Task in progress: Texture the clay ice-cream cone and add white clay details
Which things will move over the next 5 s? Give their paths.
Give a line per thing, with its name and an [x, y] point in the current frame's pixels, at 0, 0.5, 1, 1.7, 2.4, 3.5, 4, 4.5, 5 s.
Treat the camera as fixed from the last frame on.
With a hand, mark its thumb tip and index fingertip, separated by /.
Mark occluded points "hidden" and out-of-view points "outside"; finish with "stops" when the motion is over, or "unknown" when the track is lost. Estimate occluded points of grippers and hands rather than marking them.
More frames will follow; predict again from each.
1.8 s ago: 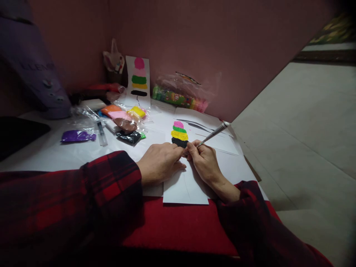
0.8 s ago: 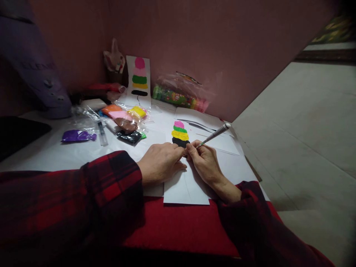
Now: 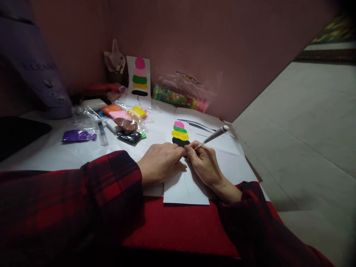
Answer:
striped white pen: [211, 138] [211, 138] [210, 142] [209, 147] [210, 147] stops

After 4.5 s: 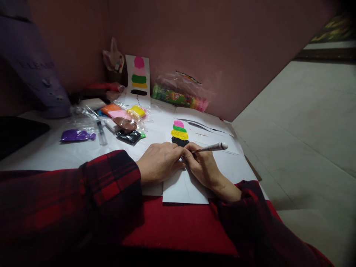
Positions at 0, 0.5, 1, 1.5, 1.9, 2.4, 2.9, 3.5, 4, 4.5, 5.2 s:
striped white pen: [210, 148] [210, 149] [210, 149] [209, 150] [207, 152] [205, 154] stops

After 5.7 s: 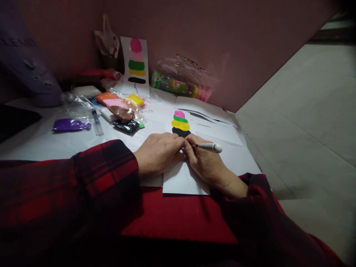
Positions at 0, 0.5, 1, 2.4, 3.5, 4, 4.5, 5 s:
striped white pen: [206, 146] [206, 146] [206, 147] [206, 146] [205, 147] [206, 147] [209, 141] [219, 125]
left hand: [183, 154]/[179, 150] [184, 153]/[179, 150] [183, 154]/[179, 150] [183, 153]/[179, 150] [183, 153]/[179, 149] [183, 153]/[179, 150] [183, 153]/[180, 150] [194, 173]/[186, 166]
right hand: [184, 142]/[185, 150] [184, 142]/[185, 150] [184, 142]/[185, 150] [185, 142]/[185, 150] [184, 142]/[185, 150] [184, 143]/[184, 150] [184, 140]/[184, 148] [192, 131]/[193, 136]

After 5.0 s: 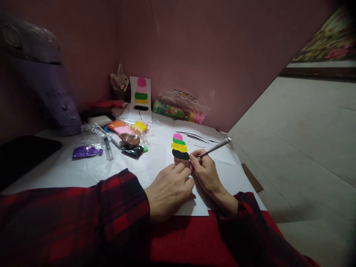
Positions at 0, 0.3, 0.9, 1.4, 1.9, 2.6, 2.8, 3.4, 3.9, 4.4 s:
left hand: [194, 194]/[187, 187] [201, 212]/[190, 192] [212, 227]/[200, 204] [210, 222]/[206, 202] [211, 222]/[207, 203] [210, 220]/[204, 204] stops
right hand: [191, 154]/[191, 158] [193, 153]/[194, 156] [195, 158]/[193, 157] [196, 161]/[193, 160] [197, 161]/[193, 161] [201, 159]/[198, 158] [202, 158]/[200, 157] [198, 159]/[195, 158] [197, 151]/[197, 151] [194, 150]/[195, 152]

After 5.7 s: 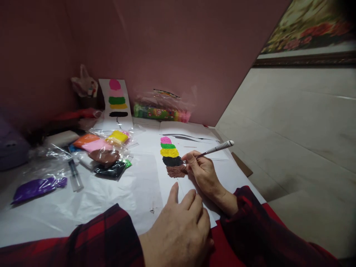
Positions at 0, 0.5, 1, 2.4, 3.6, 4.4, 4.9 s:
striped white pen: [209, 151] [208, 162] [201, 165] [197, 164] [197, 165] [196, 164] [200, 163]
right hand: [187, 152]/[183, 161] [181, 161]/[181, 168] [176, 165]/[175, 173] [173, 166]/[173, 173] [174, 166]/[173, 172] [174, 166]/[174, 174] [178, 165]/[179, 174]

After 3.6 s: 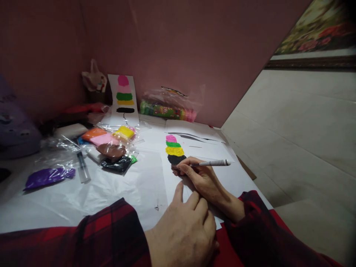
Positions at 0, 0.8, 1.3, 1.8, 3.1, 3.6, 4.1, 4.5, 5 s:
right hand: [180, 164]/[178, 170] [180, 164]/[180, 172] [184, 163]/[184, 173] [184, 163]/[185, 174] [184, 163]/[184, 173] [181, 164]/[181, 174] stops

